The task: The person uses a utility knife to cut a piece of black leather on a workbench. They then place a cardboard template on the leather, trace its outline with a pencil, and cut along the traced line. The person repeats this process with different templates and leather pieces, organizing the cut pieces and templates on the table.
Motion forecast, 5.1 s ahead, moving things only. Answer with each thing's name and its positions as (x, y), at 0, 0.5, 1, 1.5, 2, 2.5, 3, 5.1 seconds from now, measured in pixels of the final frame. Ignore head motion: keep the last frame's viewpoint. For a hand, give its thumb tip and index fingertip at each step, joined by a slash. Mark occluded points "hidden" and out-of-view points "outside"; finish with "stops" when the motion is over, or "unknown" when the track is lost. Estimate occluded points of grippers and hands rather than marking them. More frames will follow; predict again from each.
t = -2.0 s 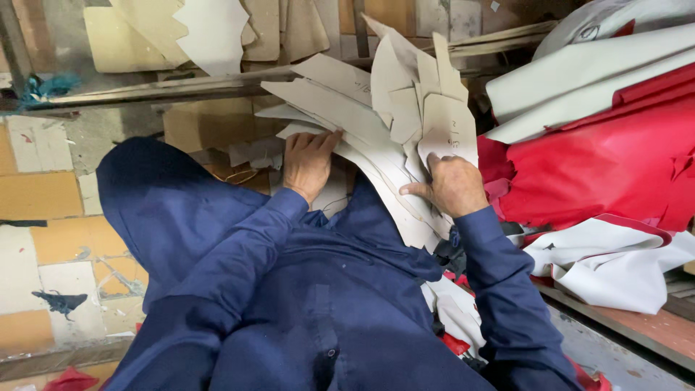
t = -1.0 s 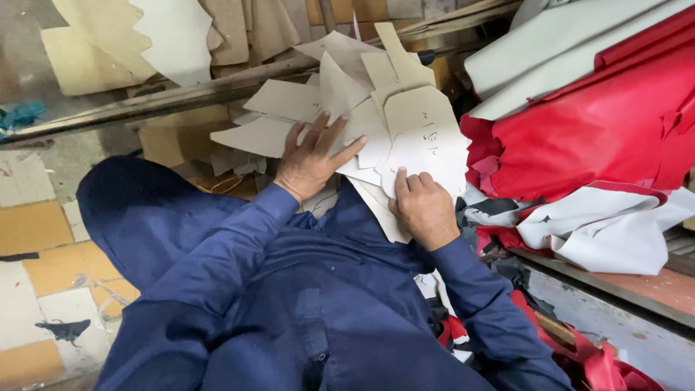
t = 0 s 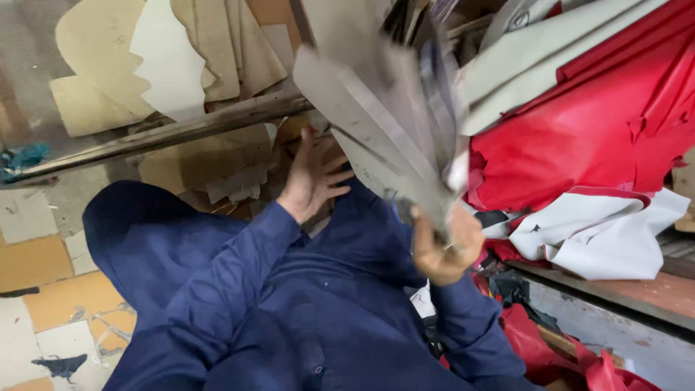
bundle of cereal-box templates on blue string: (386, 125) (259, 140) (247, 150) (393, 68) (362, 46) (360, 36) stops
bundle of long pale templates on yellow string: (212, 165) (212, 165) (212, 165) (212, 165) (212, 165) (212, 165) (184, 161) (149, 15)
left hand: (325, 148)/(326, 138) (290, 141)/(297, 129) (280, 112)/(283, 105) (286, 33)/(261, 32) (163, 191)/(139, 176) (155, 224)/(143, 221) (139, 226)/(127, 224) outside/(110, 87)
right hand: (420, 210)/(439, 190) (321, 290)/(327, 211) (294, 275)/(314, 187) (370, 117)/(384, 109) (350, 96)/(360, 68) (210, 213)/(202, 184) (204, 212)/(211, 211) unknown

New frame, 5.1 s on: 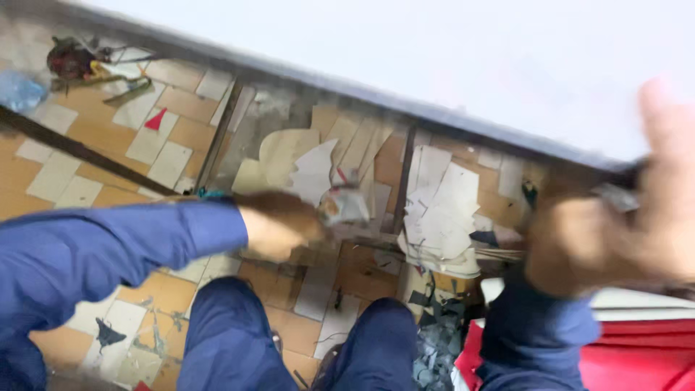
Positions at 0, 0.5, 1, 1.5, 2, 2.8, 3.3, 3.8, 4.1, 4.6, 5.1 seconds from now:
bundle of long pale templates on yellow string: (342, 206) hidden hidden outside outside stops

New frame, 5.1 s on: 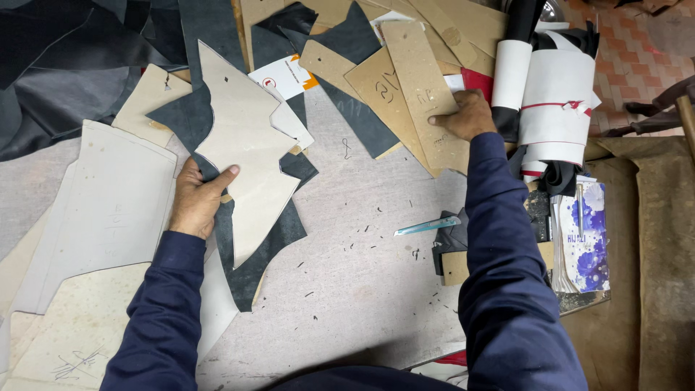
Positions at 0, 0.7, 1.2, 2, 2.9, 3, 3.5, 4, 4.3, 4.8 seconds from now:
cream jagged template: (244, 147) (250, 148) (242, 233) (234, 242) (239, 240) (234, 242) (184, 309) (165, 334) (169, 328) (169, 329)
long dark leather piece on cardboard backing: (190, 122) (189, 123) (181, 115) (156, 113) (159, 123) (145, 120) (68, 163) (31, 215) (48, 208) (46, 214)
pair of wide tan cardboard templates: (413, 100) (395, 116) (267, 180) (258, 175) (312, 219) (307, 217) (270, 277) (230, 292) stops
curved tan strip template with dark leather piece: (350, 92) (350, 92) (365, 92) (359, 90) (242, 157) (237, 149) (185, 194) (150, 229) (167, 230) (166, 230)
white and orange printed cardboard strip: (299, 74) (299, 74) (299, 74) (299, 74) (331, 56) (330, 53) (317, 58) (312, 63) (311, 65) (276, 104)
left hand: (236, 169)/(226, 156) (222, 158)/(219, 156) (238, 173)/(227, 158) (222, 179)/(204, 150) (225, 178)/(204, 152) (224, 181)/(201, 150) (166, 235)/(132, 191) (143, 270)/(102, 236) (151, 261)/(122, 237) (151, 262)/(121, 236)
right hand: (429, 121)/(454, 98) (414, 125)/(416, 98) (360, 126)/(402, 87) (360, 132)/(413, 93) (298, 83)/(330, 64) (282, 80)/(338, 60) (247, 96)/(323, 51) (258, 91)/(319, 67) (296, 67)/(342, 72) (294, 128)/(303, 113)

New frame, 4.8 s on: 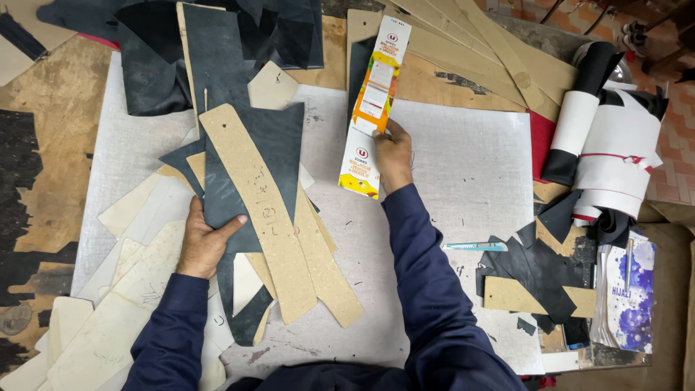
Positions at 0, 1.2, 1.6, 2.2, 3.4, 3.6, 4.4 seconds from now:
bundle of long pale templates on yellow string: (136, 261) (136, 261) (136, 261) (136, 261) outside outside (406, 331)
long dark leather piece on cardboard backing: (187, 157) (299, 156) (359, 43) (358, 24) (368, 174) (368, 174) hidden
pair of wide tan cardboard templates: (318, 255) (393, 281) (470, 127) (451, 86) (419, 164) (419, 164) hidden
curved tan strip template with dark leather piece: (257, 195) (314, 144) (377, 44) (411, 51) hidden hidden hidden
white and orange printed cardboard strip: (376, 106) (346, 184) (408, 70) (396, 44) (375, 160) (375, 160) hidden
short tan template with black leather scrap: (362, 65) (304, 96) hidden hidden hidden hidden hidden
left hand: (244, 218)/(225, 191) (340, 198)/(312, 174) (402, 79)/(366, 53) (395, 29)/(364, 23) outside outside (316, 356)/(314, 358)
right hand: (379, 131)/(387, 121) (358, 205)/(371, 180) (397, 262)/(405, 279) (366, 270)/(381, 279) (265, 380)/(273, 326) (282, 369)/(287, 310) (387, 241)/(400, 213)

